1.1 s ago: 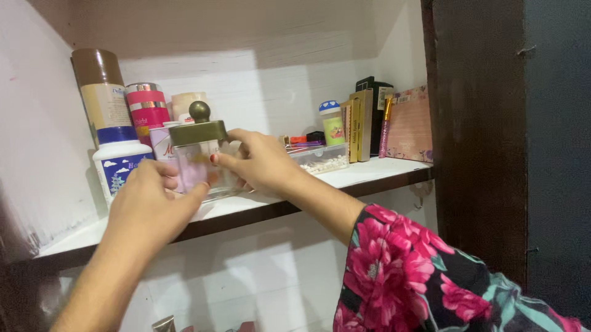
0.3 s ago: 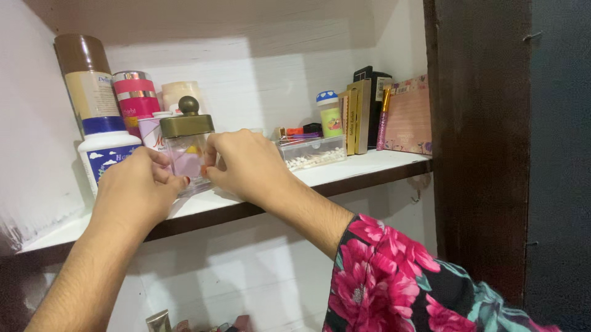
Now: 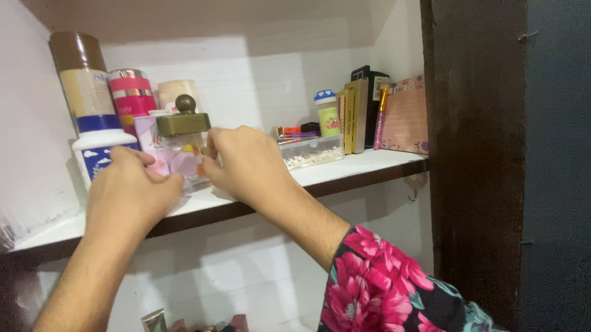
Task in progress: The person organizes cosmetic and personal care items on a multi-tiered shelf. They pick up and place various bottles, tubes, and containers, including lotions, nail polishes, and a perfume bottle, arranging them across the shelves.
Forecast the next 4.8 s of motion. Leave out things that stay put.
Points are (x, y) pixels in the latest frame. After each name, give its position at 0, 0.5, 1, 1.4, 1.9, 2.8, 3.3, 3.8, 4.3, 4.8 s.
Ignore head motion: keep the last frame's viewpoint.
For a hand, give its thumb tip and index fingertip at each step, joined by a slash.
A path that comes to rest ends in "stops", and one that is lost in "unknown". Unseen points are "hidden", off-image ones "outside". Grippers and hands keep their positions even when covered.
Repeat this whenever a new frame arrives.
clear perfume bottle with olive cap: (187, 149) (189, 148) (180, 161) stops
left hand: (178, 178)/(145, 164) (189, 188)/(172, 184) (158, 169)/(148, 193) (161, 174)/(149, 198) (151, 189)/(139, 224) (230, 302)/(163, 327) unknown
right hand: (205, 164)/(216, 157) (196, 181)/(214, 177) (199, 150)/(222, 168) (209, 167)/(224, 185) (283, 180)/(288, 183) (323, 255)/(300, 200) (486, 311)/(398, 289) outside outside outside

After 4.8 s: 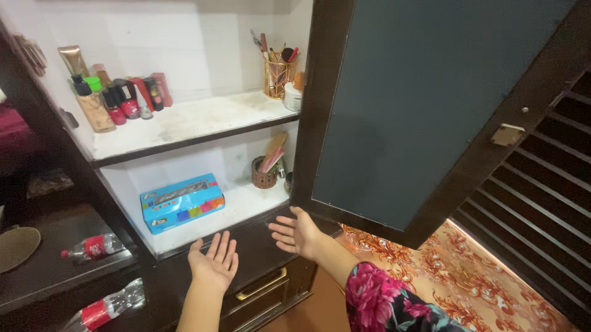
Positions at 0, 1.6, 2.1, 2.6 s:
dark wooden cabinet door with grey panel: (420, 74) (420, 74) (378, 49) outside
left hand: (198, 241)/(219, 232) (491, 54)/(487, 32) (464, 14)/outside (266, 50)/(269, 53)
right hand: (294, 209)/(277, 219) (546, 54)/outside unknown

